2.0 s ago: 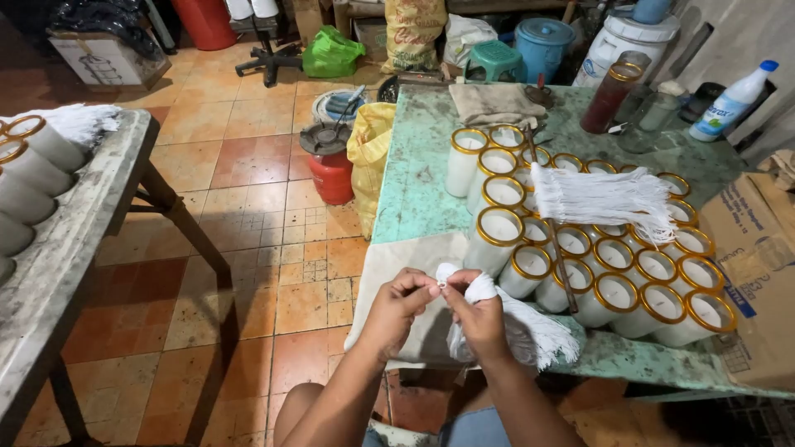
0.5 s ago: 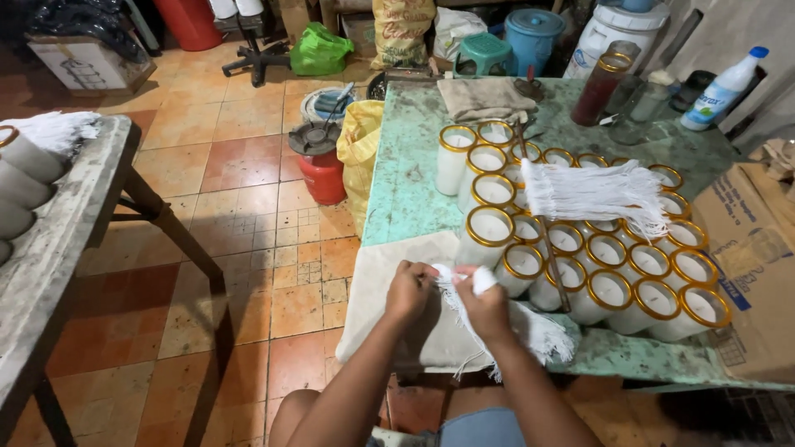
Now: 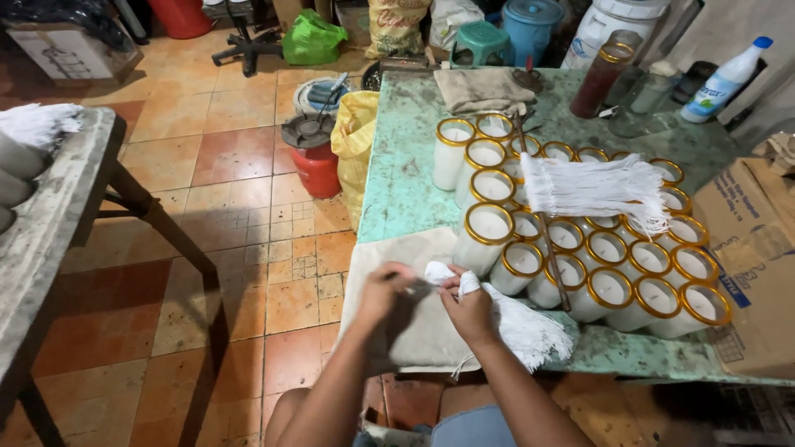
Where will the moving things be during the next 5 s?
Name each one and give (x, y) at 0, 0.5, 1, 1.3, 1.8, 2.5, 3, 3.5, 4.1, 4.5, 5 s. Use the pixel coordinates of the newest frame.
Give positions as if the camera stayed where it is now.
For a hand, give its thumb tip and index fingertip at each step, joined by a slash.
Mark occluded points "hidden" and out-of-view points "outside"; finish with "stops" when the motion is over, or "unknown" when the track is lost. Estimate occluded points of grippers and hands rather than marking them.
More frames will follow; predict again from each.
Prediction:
bunch of knotted white wick strings: (470, 286) (478, 290) (468, 303) (461, 304) (485, 319) (496, 322) (496, 324) (499, 296) (469, 290) (453, 296) (468, 285)
single white wick string: (420, 284) (240, 290) (402, 300) (425, 298) (427, 302) (432, 299) (429, 296) (415, 299) (433, 288) (420, 282) (427, 281)
left hand: (431, 282)/(428, 274) (332, 275)/(335, 268) (440, 299)/(437, 298) (438, 301)/(437, 299) (404, 303)/(398, 310) (376, 321)/(372, 314) (366, 301)/(366, 297) (339, 283)/(340, 284) (433, 292)/(432, 287) (417, 282)/(417, 277) (423, 286)/(422, 284)
right hand: (443, 290)/(450, 266) (449, 285)/(452, 272) (442, 311)/(439, 300) (428, 312)/(433, 296) (496, 284)/(489, 283) (519, 287)/(514, 291) (511, 290)/(507, 288) (469, 289)/(483, 278) (443, 281)/(441, 279) (424, 286)/(424, 286) (435, 281)/(437, 274)

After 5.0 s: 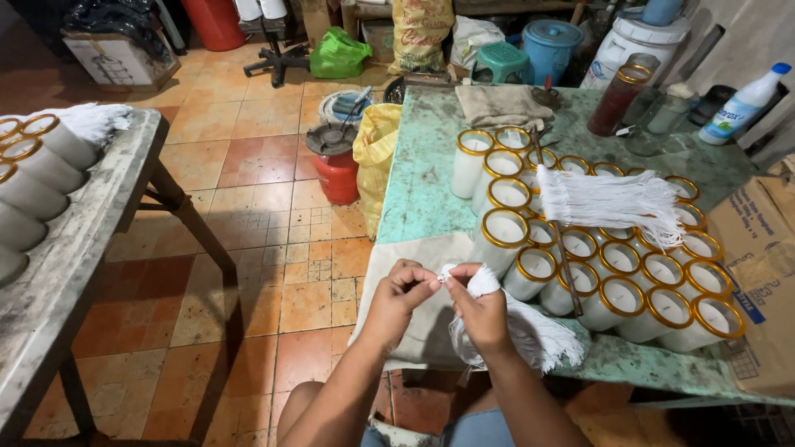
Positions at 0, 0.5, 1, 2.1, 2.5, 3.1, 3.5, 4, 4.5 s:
bunch of knotted white wick strings: (482, 286) (464, 302) (503, 298) (483, 290) (490, 294) (475, 306) (500, 334) stops
single white wick string: (442, 279) (452, 279) (493, 270) hidden hidden hidden hidden hidden hidden
single white wick string: hidden hidden hidden (440, 278) (439, 284) (436, 293) (421, 290) (439, 327) (441, 294)
left hand: (439, 283)/(438, 282) (450, 283)/(450, 276) (451, 282)/(452, 275) (451, 277)/(445, 278) (262, 251)/(252, 254) (455, 301)/(460, 294) (373, 287)/(376, 282) (395, 335)/(390, 334) (385, 289)/(383, 289)
right hand: (450, 280)/(452, 274) (475, 264)/(468, 271) (546, 251)/(534, 238) (458, 289)/(467, 267) (461, 290)/(468, 272) (446, 308)/(449, 304) (523, 292)/(518, 294) (529, 295)/(526, 292) (515, 296)/(513, 296)

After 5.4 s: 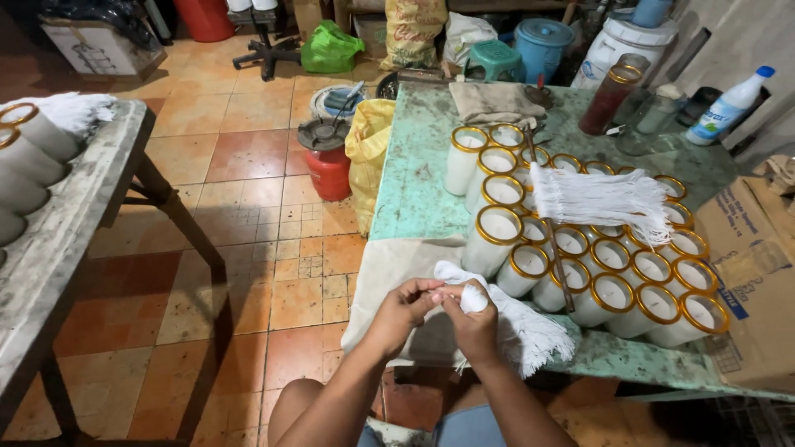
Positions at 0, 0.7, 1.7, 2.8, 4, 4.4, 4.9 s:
bunch of knotted white wick strings: (473, 298) (464, 298) (467, 305) (516, 289) (482, 292) (475, 296) (500, 318)
single white wick string: (435, 293) (436, 285) (449, 283) hidden hidden hidden hidden
single white wick string: hidden hidden hidden hidden (338, 239) (329, 276) (428, 283)
left hand: (447, 295)/(445, 283) (432, 281)/(433, 276) (458, 286)/(456, 280) (440, 276)/(440, 272) (305, 233)/(299, 230) (414, 292)/(421, 284) (395, 279)/(400, 273)
right hand: (438, 296)/(436, 290) (440, 290)/(439, 286) (471, 274)/(464, 281) (490, 293)/(494, 264) (461, 297)/(467, 268) (441, 307)/(449, 276) (493, 293)/(489, 295)

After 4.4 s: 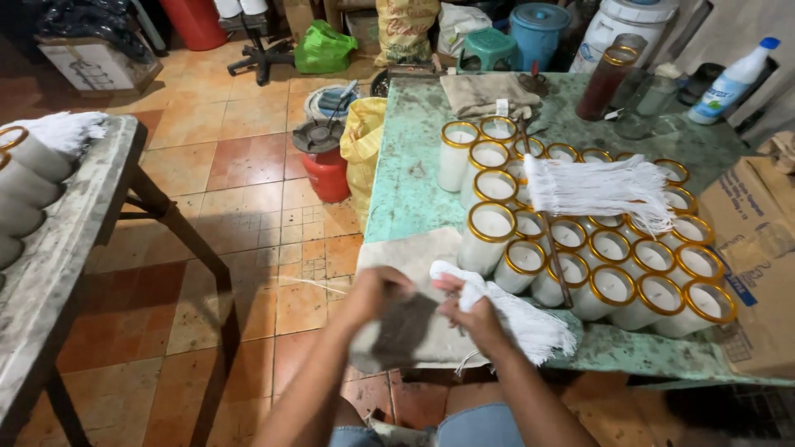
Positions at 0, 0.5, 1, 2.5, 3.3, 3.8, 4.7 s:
bunch of knotted white wick strings: (471, 296) (498, 316) (498, 331) (470, 297) (465, 292) (478, 284) (456, 309)
single white wick string: (320, 286) (423, 284) (435, 300) (442, 289) (431, 284) (437, 280) (449, 293)
left hand: (408, 295)/(415, 287) (390, 282)/(395, 277) (388, 306)/(387, 300) (440, 294)/(445, 281) (426, 281)/(426, 276) (434, 285)/(432, 283) (446, 287)/(449, 282)
right hand: (437, 309)/(443, 276) (489, 291)/(486, 293) (515, 288)/(507, 288) (439, 295)/(439, 297) (437, 290)/(438, 288) (446, 284)/(446, 279) (434, 332)/(434, 337)

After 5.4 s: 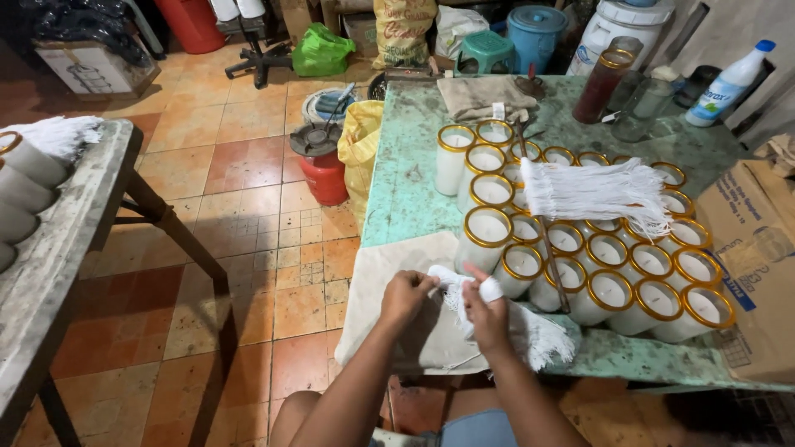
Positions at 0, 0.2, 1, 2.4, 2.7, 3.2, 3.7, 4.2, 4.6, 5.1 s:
bunch of knotted white wick strings: (489, 292) (472, 296) (448, 303) (493, 331) (494, 332) (519, 302) (445, 296) (429, 346) (443, 286) (449, 288)
single white wick string: hidden (431, 286) (405, 309) (428, 305) (426, 299) (413, 291) (404, 296) (429, 316) (407, 281) (409, 282)
left hand: (440, 280)/(433, 285) (434, 286)/(438, 283) (412, 302)/(408, 300) (374, 319)/(373, 315) (370, 301)/(371, 298) (345, 291)/(343, 291) (407, 297)/(409, 291) (425, 314)/(429, 310) (401, 284)/(400, 277) (405, 286)/(405, 286)
right hand: (467, 284)/(469, 266) (445, 293)/(453, 271) (412, 313)/(417, 285) (516, 294)/(509, 299) (509, 297)/(507, 298) (495, 292)/(498, 294) (411, 295)/(409, 294) (420, 308)/(412, 297) (415, 284)/(413, 286) (415, 289)/(412, 284)

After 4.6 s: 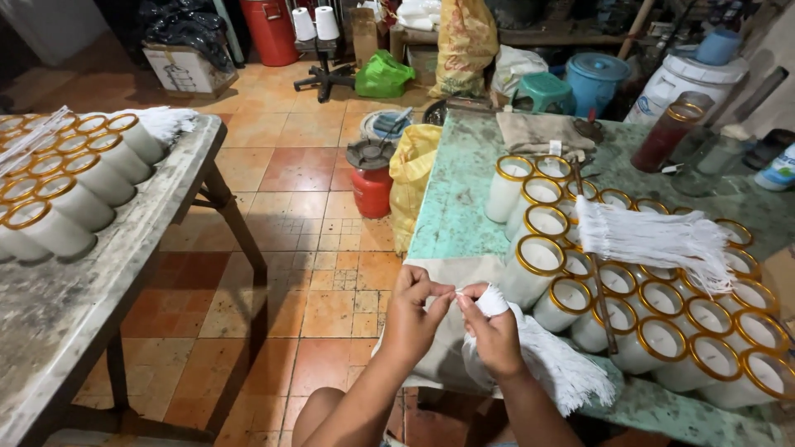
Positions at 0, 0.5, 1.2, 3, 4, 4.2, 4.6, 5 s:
bunch of knotted white wick strings: (491, 304) (500, 305) (468, 321) (520, 303) (518, 323) (521, 322) (518, 323) (526, 326)
left hand: (453, 294)/(452, 288) (456, 297)/(456, 296) (450, 295)/(449, 292) (435, 320)/(439, 312) (464, 302)/(470, 303) (477, 310)/(475, 306) (482, 310)/(472, 304) (341, 254)/(335, 254)
right hand: (464, 298)/(461, 300) (466, 301)/(463, 296) (476, 314)/(441, 269) (491, 301)/(502, 282) (495, 322)/(508, 291) (495, 322)/(507, 290) (494, 323)/(505, 291) (500, 320)/(508, 296)

